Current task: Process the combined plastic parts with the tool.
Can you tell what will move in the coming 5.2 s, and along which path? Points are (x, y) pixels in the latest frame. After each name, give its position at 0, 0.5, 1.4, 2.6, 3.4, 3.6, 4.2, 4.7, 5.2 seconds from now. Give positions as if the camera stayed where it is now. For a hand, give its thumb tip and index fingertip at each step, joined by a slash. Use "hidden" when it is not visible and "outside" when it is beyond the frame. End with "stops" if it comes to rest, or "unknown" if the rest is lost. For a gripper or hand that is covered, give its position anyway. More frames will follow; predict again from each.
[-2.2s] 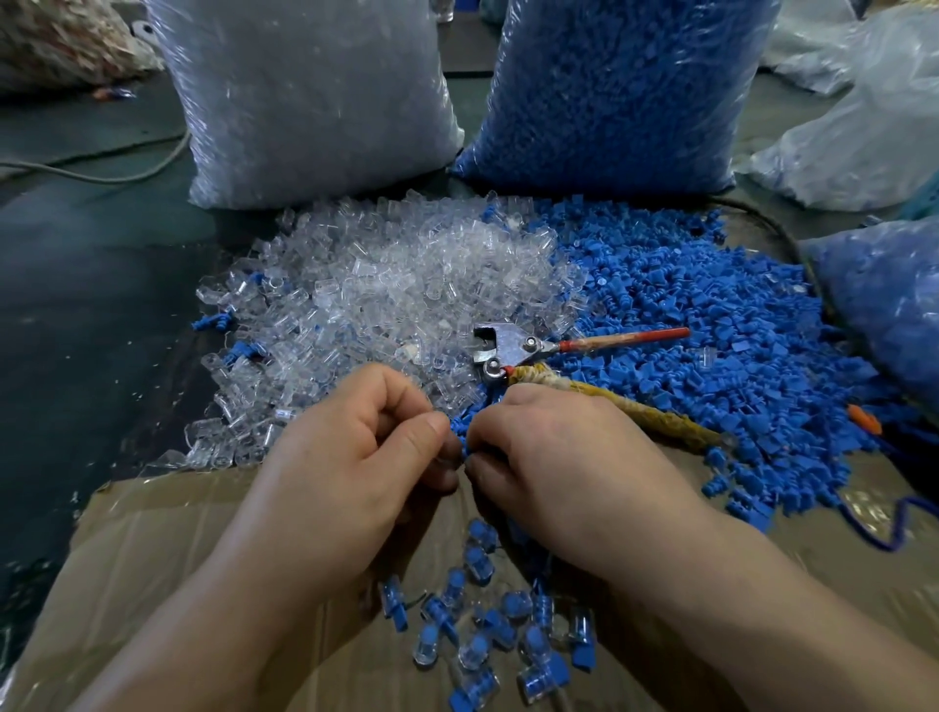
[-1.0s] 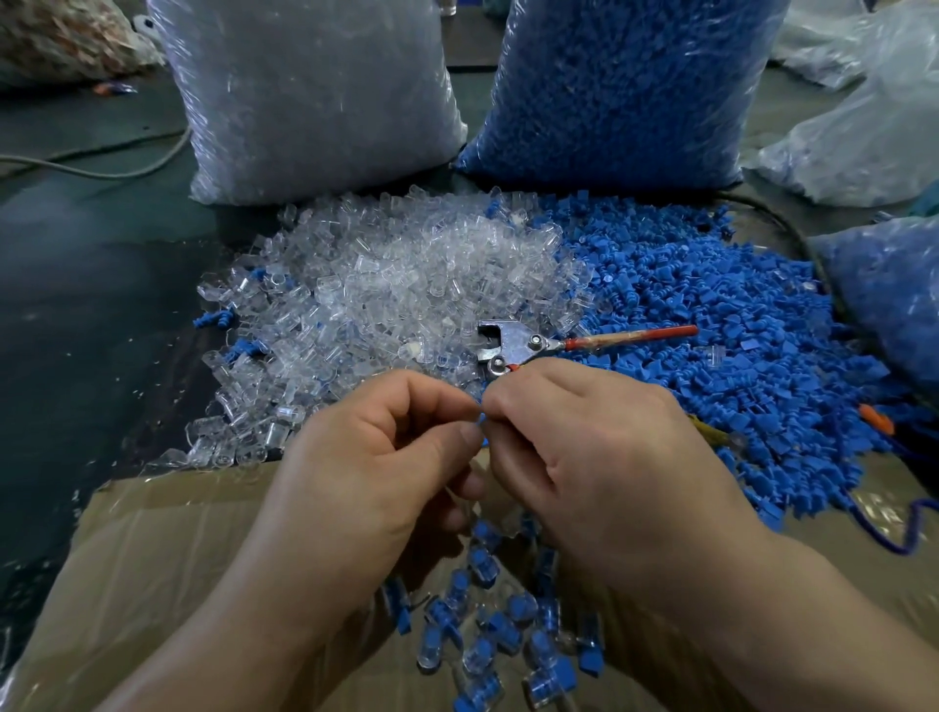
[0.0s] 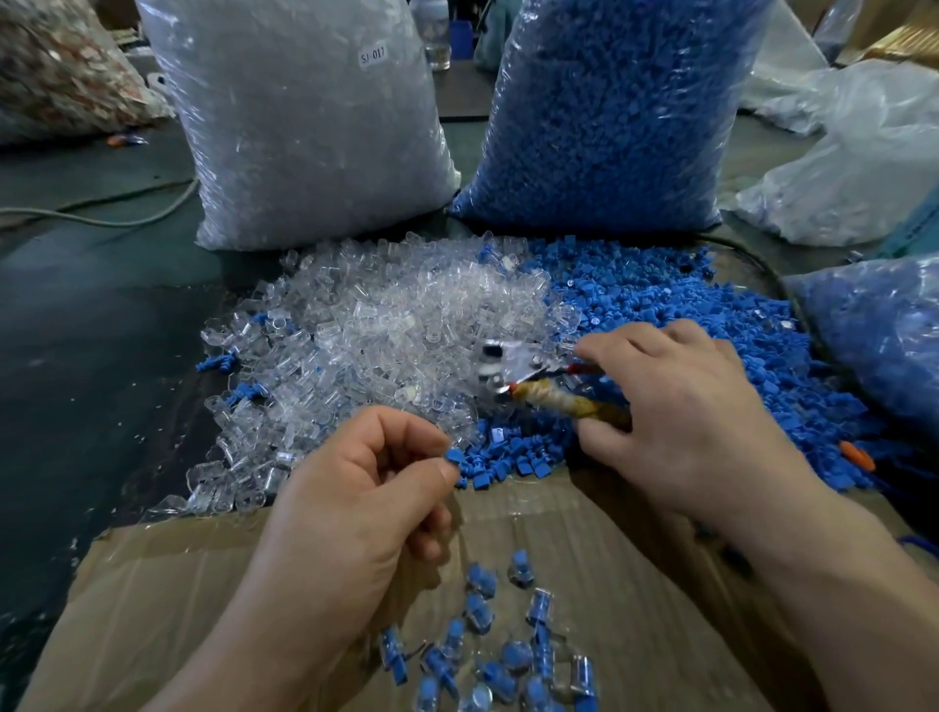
pliers with red and yellow handles: (543, 377) (497, 425) (514, 426) (531, 390) stops
small blue and clear plastic part: (453, 457) (417, 434) (425, 426) (482, 489) hidden hidden hidden hidden hidden
left hand: (447, 469)/(451, 456) (419, 437)/(414, 420) (422, 448)/(415, 424) (480, 507)/(491, 487) (463, 480)/(427, 394) (460, 476)/(443, 400) (456, 473)/(454, 448) (455, 474)/(444, 431) (447, 449)/(448, 432)
right hand: (570, 419)/(566, 350) (541, 478)/(522, 400) (532, 480)/(531, 424) (496, 501)/(531, 550) (452, 502)/(492, 461) (433, 485)/(472, 440) (467, 452)/(462, 449) (470, 435)/(496, 423) (486, 428)/(506, 434)

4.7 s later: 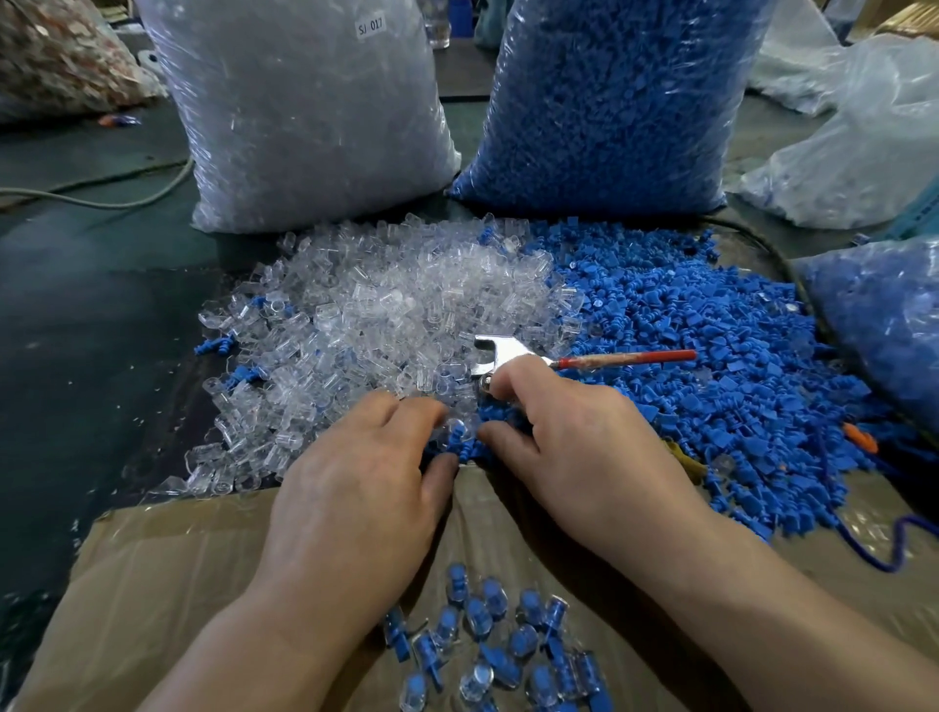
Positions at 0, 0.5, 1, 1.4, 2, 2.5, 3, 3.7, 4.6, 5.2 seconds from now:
pliers with red and yellow handles: (534, 358) (534, 358) (534, 358) (534, 358) (534, 358) (534, 358) (529, 374) (501, 406) (506, 417) (541, 361)
small blue and clear plastic part: hidden hidden (469, 430) (467, 432) (464, 436) (462, 441) (450, 436) (417, 403) (426, 417) (457, 441)
left hand: (457, 458)/(446, 415) (449, 432)/(451, 416) (491, 464)/(472, 424) (465, 438)/(435, 414) (467, 453)/(470, 436) (469, 467)/(471, 444) (447, 457)/(450, 441) (411, 425)/(411, 404) (421, 429)/(422, 407) (452, 444)/(460, 430)
right hand: (472, 419)/(499, 406) (489, 412)/(510, 417) (486, 423)/(476, 405) (493, 429)/(492, 421) (472, 450)/(462, 441) (474, 451)/(463, 446) (542, 430)/(556, 338) (554, 465)/(523, 382) (528, 473)/(514, 406) (540, 389)/(557, 350)

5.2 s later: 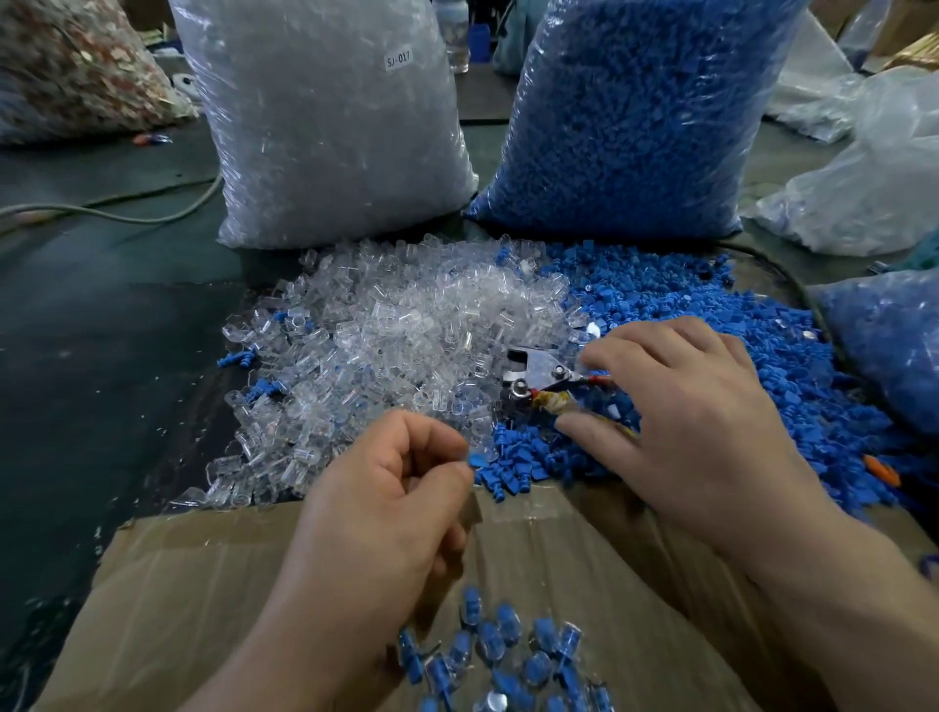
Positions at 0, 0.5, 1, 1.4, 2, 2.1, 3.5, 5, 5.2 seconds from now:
small blue and clear plastic part: (475, 461) (482, 459) (488, 466) (510, 500) (481, 633) stops
small blue and clear plastic part: hidden hidden hidden hidden hidden hidden (476, 452) (471, 452) (457, 438)
left hand: (469, 463)/(478, 449) (473, 442)/(479, 486) (501, 442)/(477, 499) (509, 519)/(515, 486) (481, 492)/(483, 457) (473, 488)/(457, 408) (455, 444)/(458, 434) (468, 479)/(467, 447) (456, 460)/(456, 435)
right hand: (558, 411)/(574, 371) (496, 465)/(511, 483) (494, 465)/(520, 496) (522, 505)/(546, 555) (454, 482)/(497, 454) (463, 478)/(498, 461) (486, 454)/(496, 442) (569, 443)/(578, 366) (589, 421)/(589, 359)

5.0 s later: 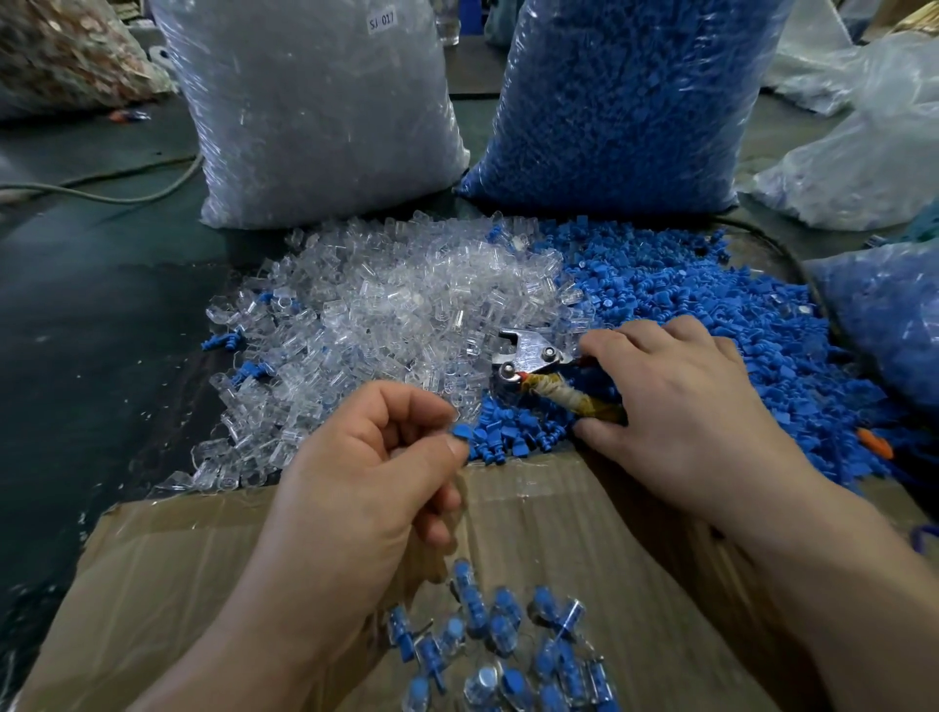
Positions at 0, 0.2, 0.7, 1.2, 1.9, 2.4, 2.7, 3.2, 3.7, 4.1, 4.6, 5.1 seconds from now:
pliers with red and yellow handles: (552, 368) (557, 345) (520, 411) (522, 422) (555, 379) stops
small blue and clear plastic part: (462, 432) (448, 417) (436, 402) (440, 422) (464, 447) (478, 436) (506, 475) (500, 521) (495, 559) stops
left hand: (459, 458)/(458, 426) (446, 439)/(446, 414) (426, 426)/(434, 405) (433, 446)/(445, 413) (457, 445)/(467, 423) (460, 432)/(469, 461) (499, 480)/(504, 460) (506, 559)/(489, 548) (472, 463)/(460, 427) (439, 427)/(448, 425) (392, 406)/(393, 378) (447, 445)/(445, 430)
right hand: (563, 422)/(572, 344) (583, 398)/(583, 336) (562, 462)/(528, 380) (526, 475)/(526, 427) (531, 412)/(545, 357) (493, 440)/(502, 456) (505, 474)/(534, 528) (458, 470)/(489, 428) (471, 455)/(482, 444) (458, 449)/(472, 432) (498, 449)/(502, 444) (441, 483)/(473, 452)

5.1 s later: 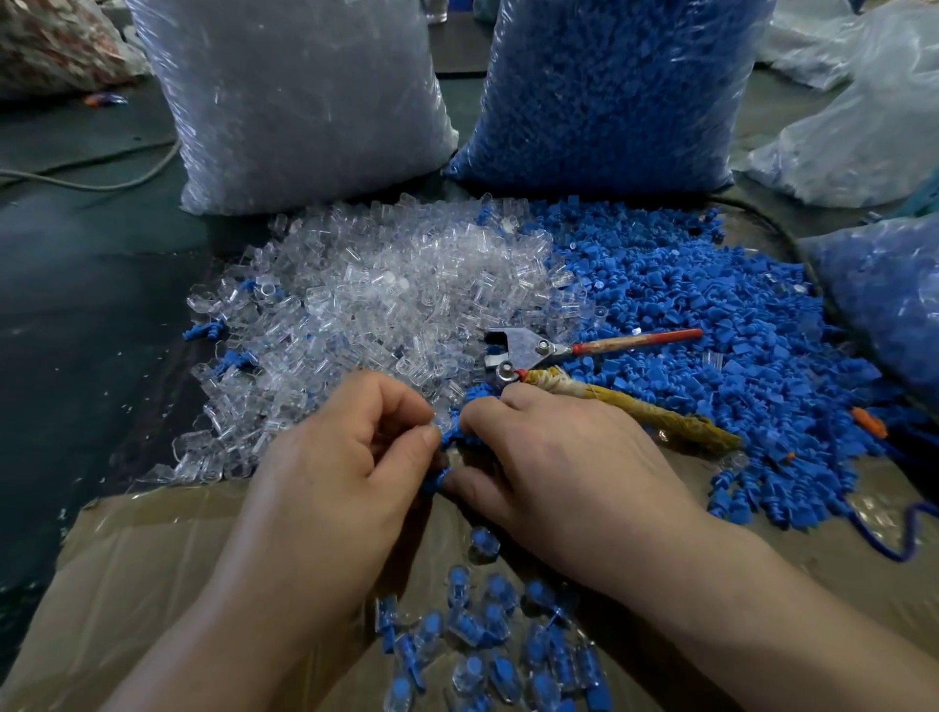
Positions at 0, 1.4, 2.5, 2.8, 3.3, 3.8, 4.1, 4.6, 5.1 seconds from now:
pliers with red and yellow handles: (550, 358) (550, 358) (548, 361) (543, 363) (512, 360) (495, 394) (505, 400) stops
small blue and clear plastic part: hidden (460, 424) (450, 422) (440, 419) (405, 389) (410, 385) stops
left hand: (435, 430)/(432, 414) (446, 435)/(453, 421) (440, 440)/(441, 420) (432, 438)/(434, 424) (409, 408)/(391, 382) (432, 396)/(408, 378) (423, 423)/(423, 392) (435, 418)/(427, 391) (424, 413)/(415, 387)
right hand: (429, 469)/(462, 437) (476, 421)/(456, 416) (564, 411)/(571, 314) (561, 405)/(567, 327) (533, 414)/(527, 367) (532, 456)/(506, 361) (529, 455)/(515, 390) (524, 458)/(510, 385) (516, 458)/(514, 414)

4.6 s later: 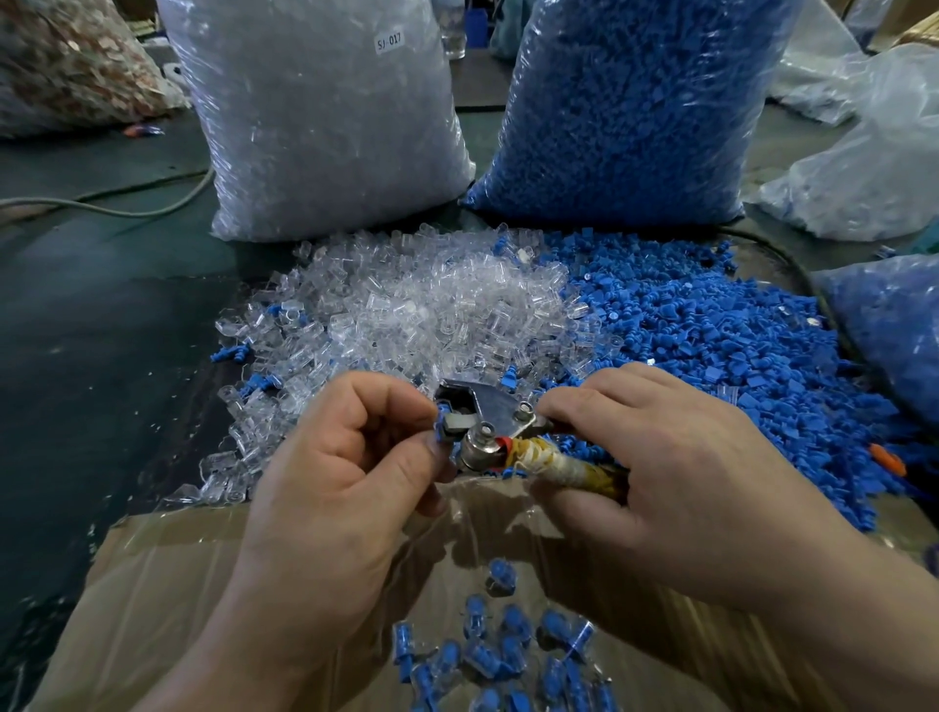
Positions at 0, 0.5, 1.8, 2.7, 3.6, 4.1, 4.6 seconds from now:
pliers with red and yellow handles: (525, 435) (525, 436) (563, 390) stops
small blue and clear plastic part: (442, 423) (437, 418) (487, 453) (505, 609) stops
left hand: (455, 449)/(448, 423) (443, 443)/(437, 419) (496, 456)/(469, 491) (473, 465)/(403, 383) (458, 455)/(454, 409) (453, 463)/(458, 406) (459, 462)/(440, 388)
right hand: (540, 489)/(526, 416) (532, 490)/(530, 444) (493, 456)/(529, 501) (463, 486)/(500, 436) (476, 438)/(498, 439) (492, 439)/(500, 428) (515, 429)/(500, 412)

